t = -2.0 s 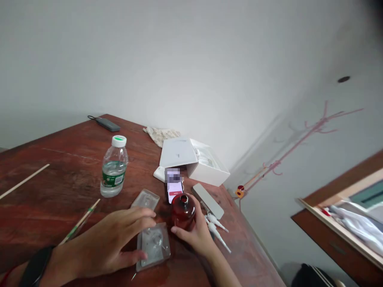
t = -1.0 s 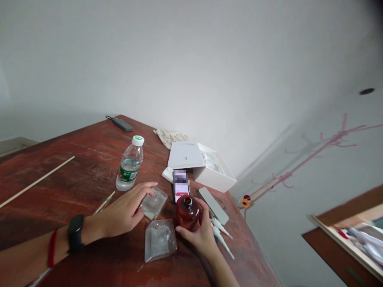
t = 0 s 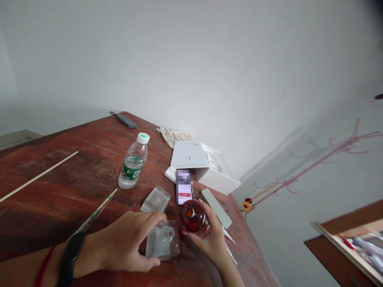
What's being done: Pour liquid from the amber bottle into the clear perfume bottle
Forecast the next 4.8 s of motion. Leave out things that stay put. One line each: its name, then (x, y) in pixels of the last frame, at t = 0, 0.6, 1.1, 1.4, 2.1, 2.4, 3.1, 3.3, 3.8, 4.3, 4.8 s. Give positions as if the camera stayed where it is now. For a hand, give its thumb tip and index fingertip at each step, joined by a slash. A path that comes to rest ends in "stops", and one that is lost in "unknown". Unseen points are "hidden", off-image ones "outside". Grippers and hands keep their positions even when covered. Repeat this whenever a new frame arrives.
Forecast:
amber bottle: (193, 216) (197, 239) (199, 242) (202, 245) (205, 247) (206, 248) (205, 245) stops
left hand: (152, 261)/(166, 222) (151, 259)/(164, 226) (153, 260)/(165, 230) (158, 262)/(165, 229) (158, 280)/(166, 232) (160, 279)/(166, 233) (160, 275)/(167, 231) (160, 275)/(167, 230) (161, 273)/(167, 231) (160, 271)/(167, 232) (158, 270)/(167, 230)
right hand: (185, 231)/(197, 201) (196, 259)/(194, 217) (202, 263)/(193, 220) (210, 264)/(194, 222) (216, 273)/(195, 223) (218, 273)/(195, 224) (222, 272)/(193, 222) stops

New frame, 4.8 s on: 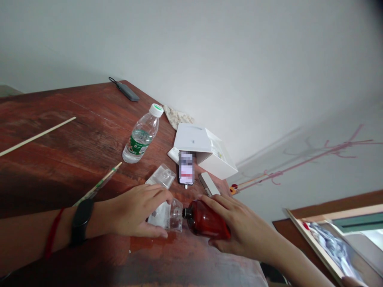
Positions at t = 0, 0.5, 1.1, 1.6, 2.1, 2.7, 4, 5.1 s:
right hand: (219, 242)/(196, 199) (219, 243)/(197, 198) (219, 243)/(197, 198) (219, 242)/(196, 197) (220, 241)/(196, 197) (219, 239)/(196, 197) (220, 241)/(196, 198) (220, 234)/(195, 196)

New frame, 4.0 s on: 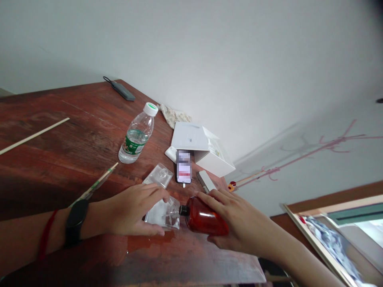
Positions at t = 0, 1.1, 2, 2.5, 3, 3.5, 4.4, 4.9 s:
amber bottle: (204, 216) (203, 215) (203, 214) (203, 212) (203, 210) (203, 210) (196, 210) (193, 195)
left hand: (161, 235)/(171, 203) (161, 234)/(170, 204) (160, 235)/(169, 203) (159, 233)/(169, 203) (162, 234)/(170, 203) (161, 233)/(169, 203) (156, 234)/(170, 195) (142, 239)/(169, 197)
right hand: (217, 238)/(193, 196) (217, 231)/(192, 194) (216, 229)/(192, 194) (217, 224)/(192, 193) (215, 220)/(191, 192) (216, 219)/(191, 192) (198, 240)/(189, 192) (188, 213)/(187, 182)

